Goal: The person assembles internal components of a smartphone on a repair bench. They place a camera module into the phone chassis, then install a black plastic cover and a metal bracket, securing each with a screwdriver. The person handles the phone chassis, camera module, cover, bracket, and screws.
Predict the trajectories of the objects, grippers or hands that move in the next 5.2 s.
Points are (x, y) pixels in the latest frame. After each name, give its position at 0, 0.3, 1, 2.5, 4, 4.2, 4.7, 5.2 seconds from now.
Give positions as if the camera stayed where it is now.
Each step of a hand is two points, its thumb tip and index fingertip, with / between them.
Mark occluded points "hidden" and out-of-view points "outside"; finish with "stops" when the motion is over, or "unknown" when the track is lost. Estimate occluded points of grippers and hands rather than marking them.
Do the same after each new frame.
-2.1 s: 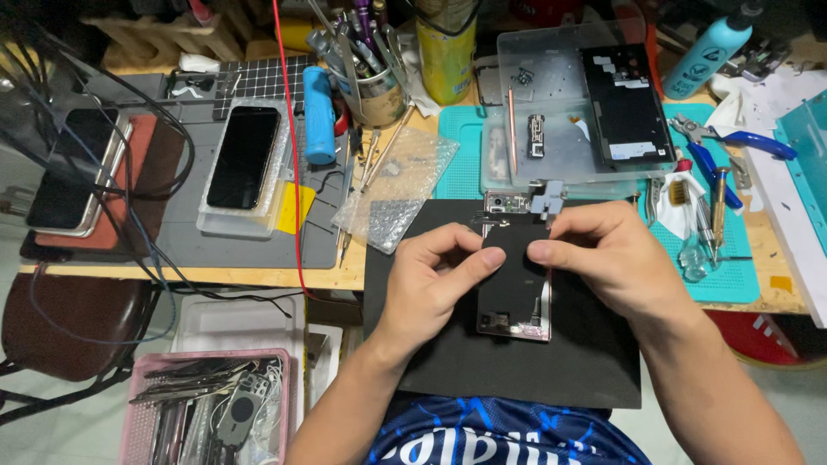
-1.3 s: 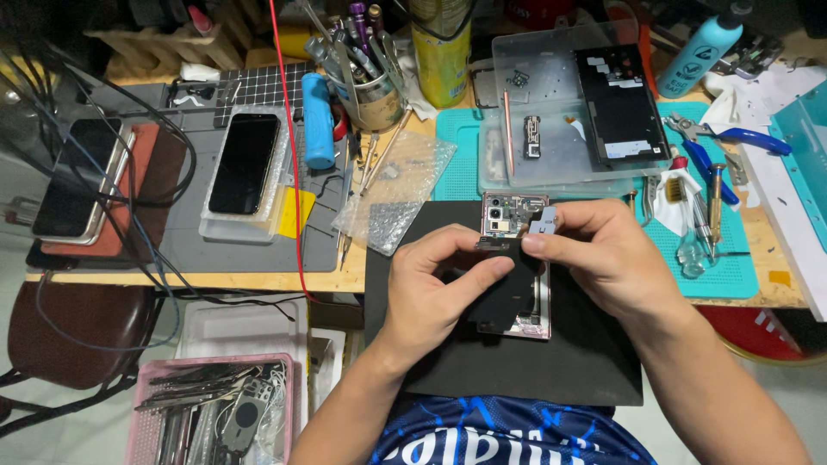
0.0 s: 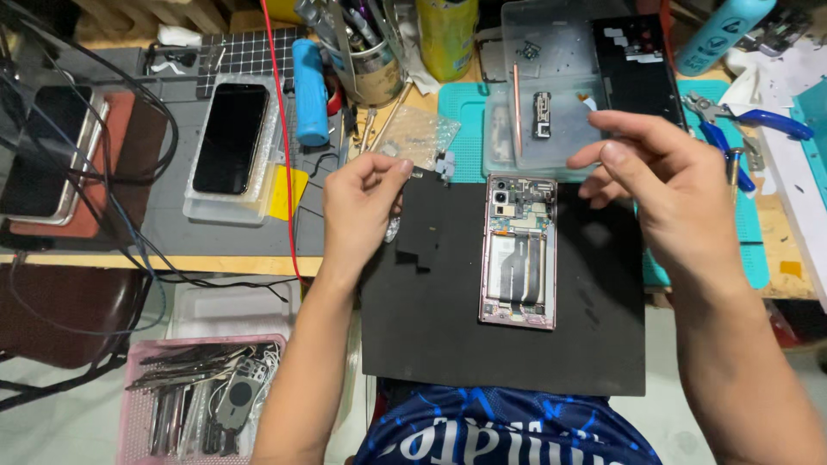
black cover with metal bracket: (421, 213) (411, 200) stops
thin black flex cable: (589, 103) (589, 103) (589, 103) (608, 141) (517, 206) (516, 197) (511, 231) (503, 245)
left hand: (408, 160)/(407, 169) (425, 160)/(403, 140) (554, 118)/(555, 101) (590, 133)/(595, 129) (536, 191)/(531, 178) (506, 206)/(509, 201) (496, 237)/(503, 228) (492, 245)/(498, 240)
right hand: (612, 149)/(597, 123) (605, 167)/(596, 163) (647, 152)/(707, 109) (651, 124)/(742, 26) (614, 122)/(658, 71) (558, 196)/(552, 154) (536, 202)/(524, 171) (521, 206)/(512, 187)

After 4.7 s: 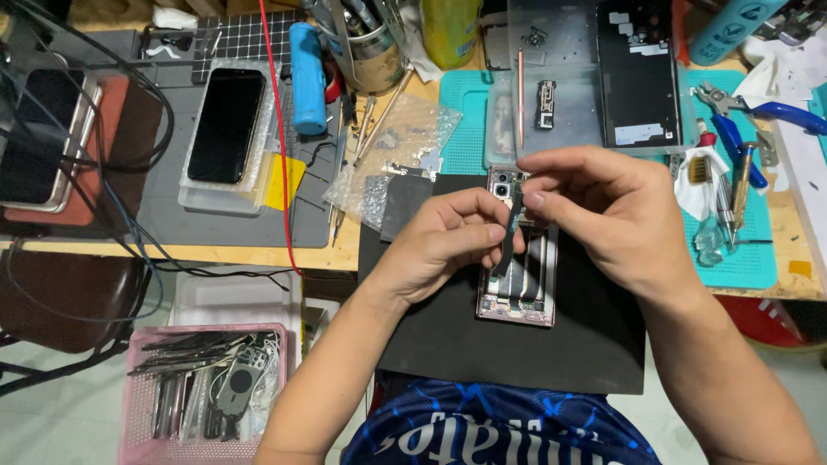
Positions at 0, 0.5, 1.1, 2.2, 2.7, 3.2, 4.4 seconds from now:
thin black flex cable: (512, 226) (503, 239) (490, 174) (494, 266) (501, 265) (503, 263) hidden
left hand: (496, 232)/(503, 223) (492, 240)/(498, 234) (443, 180)/(485, 173) (492, 253)/(491, 246) (488, 254)/(491, 238) (478, 267)/(485, 247) (493, 270)/(486, 261)
right hand: (538, 196)/(527, 163) (522, 200)/(514, 180) (532, 194)/(526, 192) (550, 188)/(548, 179) (550, 191)/(550, 183) (540, 197)/(541, 188) (531, 241)/(516, 217)

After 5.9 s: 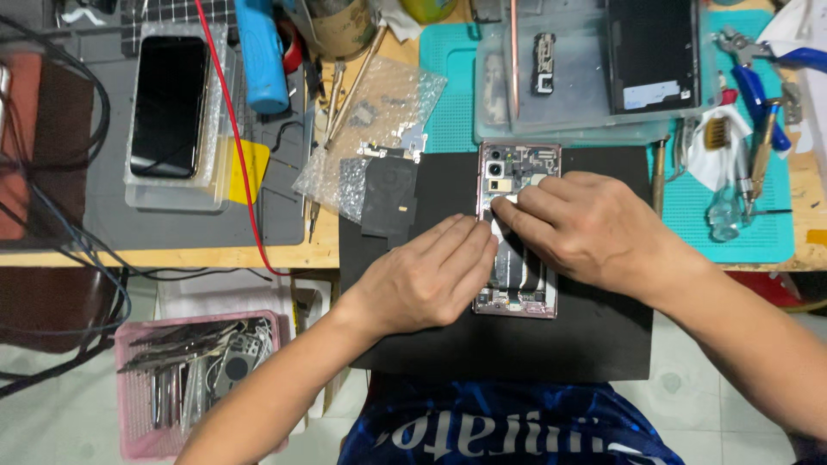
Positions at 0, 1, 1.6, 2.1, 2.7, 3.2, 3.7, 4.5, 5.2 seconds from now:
open smartphone chassis: (517, 232) (517, 232) (517, 232) (517, 232) (517, 232) (521, 230) (526, 226) (506, 203) (507, 203)
left hand: (472, 271)/(485, 237) (466, 268)/(486, 238) (468, 235)/(489, 199) (473, 238)/(490, 200) (477, 240)/(496, 200) (558, 255)/(501, 144) (516, 280)/(529, 150) (495, 246)/(513, 140) (498, 248)/(512, 168)
right hand: (527, 231)/(505, 204) (526, 230)/(504, 202) (549, 216)/(537, 184) (560, 208)/(546, 180) (543, 235)/(525, 207) (595, 182)/(581, 158) (617, 180)/(602, 157) (533, 246)/(530, 202) (539, 245)/(531, 211)

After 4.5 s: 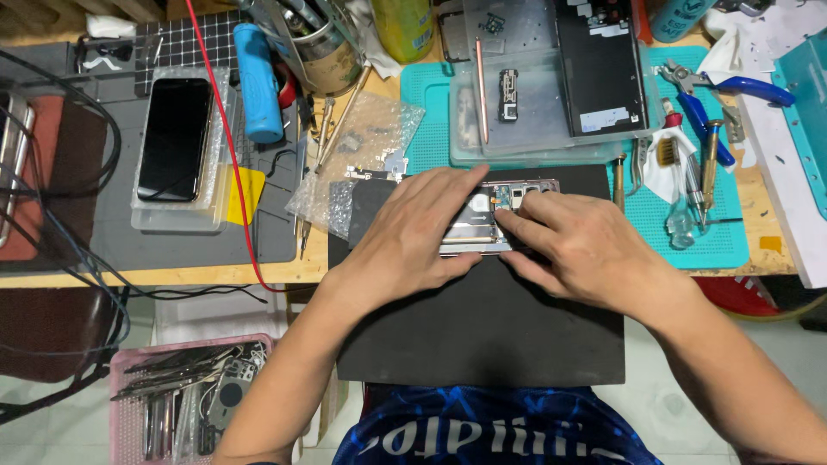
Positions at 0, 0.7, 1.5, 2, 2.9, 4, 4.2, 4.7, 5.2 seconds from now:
open smartphone chassis: (481, 218) (482, 219) (482, 218) (480, 217) (481, 218) (490, 215) (492, 217) (485, 204) (484, 200)
left hand: (473, 259)/(482, 161) (477, 261)/(485, 186) (487, 267)/(495, 210) (487, 261)/(495, 225) (495, 271)/(491, 240) (490, 258)/(492, 172) (489, 258)/(502, 169) (496, 239)/(498, 147) (499, 233)/(499, 148)
right hand: (509, 258)/(503, 217) (514, 257)/(505, 225) (518, 261)/(508, 241) (514, 256)/(522, 223) (521, 255)/(522, 227) (518, 257)/(518, 208) (521, 262)/(517, 213) (520, 231)/(517, 206) (519, 230)/(520, 204)

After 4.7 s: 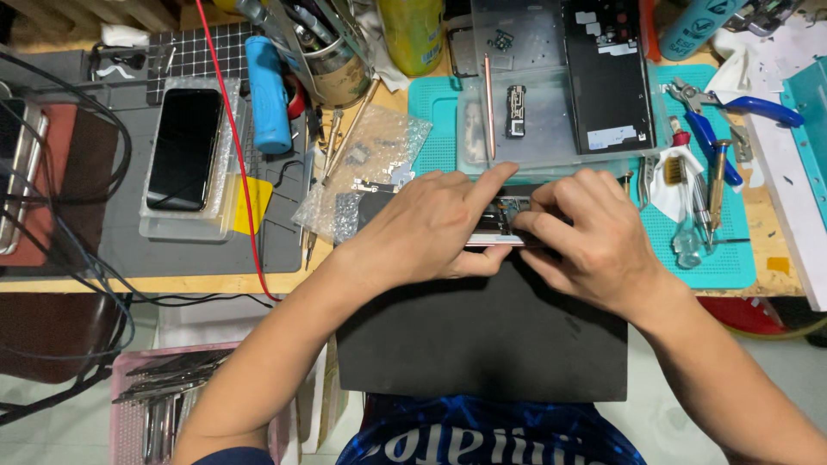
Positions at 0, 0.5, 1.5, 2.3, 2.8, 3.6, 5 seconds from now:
black cover with metal bracket: (372, 205) (372, 205) (372, 205) (372, 205) (382, 212) (427, 225) (483, 230)
open smartphone chassis: (491, 220) (490, 215) (491, 215) (496, 229) (476, 232) (482, 237) (497, 227)
left hand: (501, 255)/(505, 163) (504, 248)/(505, 163) (506, 250)/(506, 166) (502, 266)/(509, 194) (412, 218)/(354, 169) (421, 209)/(412, 148) (489, 263)/(491, 220)
right hand: (525, 246)/(523, 223) (525, 245)/(526, 220) (520, 242)/(513, 217) (518, 268)/(521, 205) (467, 229)/(469, 181) (530, 198)/(528, 156) (570, 182)/(577, 161)

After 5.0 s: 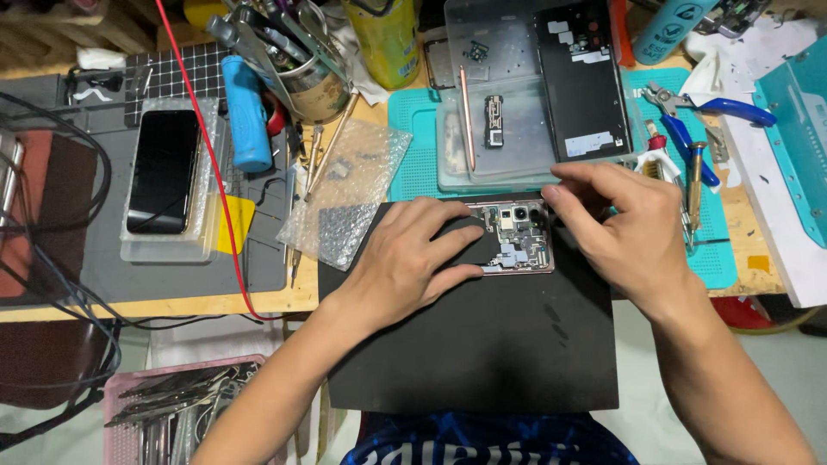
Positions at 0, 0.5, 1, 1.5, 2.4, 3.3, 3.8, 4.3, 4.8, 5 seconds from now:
black cover with metal bracket: (465, 242) (470, 241) (472, 242) (473, 244) (487, 244) (480, 247) (481, 248) (482, 245) (455, 227) (451, 229)
left hand: (475, 273)/(474, 230) (477, 270)/(473, 229) (475, 271)/(475, 228) (476, 271)/(476, 229) (491, 271)/(490, 231) (482, 272)/(477, 236) (482, 274)/(480, 239) (482, 273)/(479, 240) (490, 284)/(507, 251) (496, 286)/(513, 247)
right hand: (551, 189)/(557, 169) (528, 220)/(511, 202) (510, 230)/(492, 208) (508, 229)/(491, 207) (510, 232)/(493, 210) (520, 275)/(501, 255) (515, 278)/(498, 255) (515, 276)/(500, 255) (570, 243)/(556, 228) (569, 243)/(556, 227)

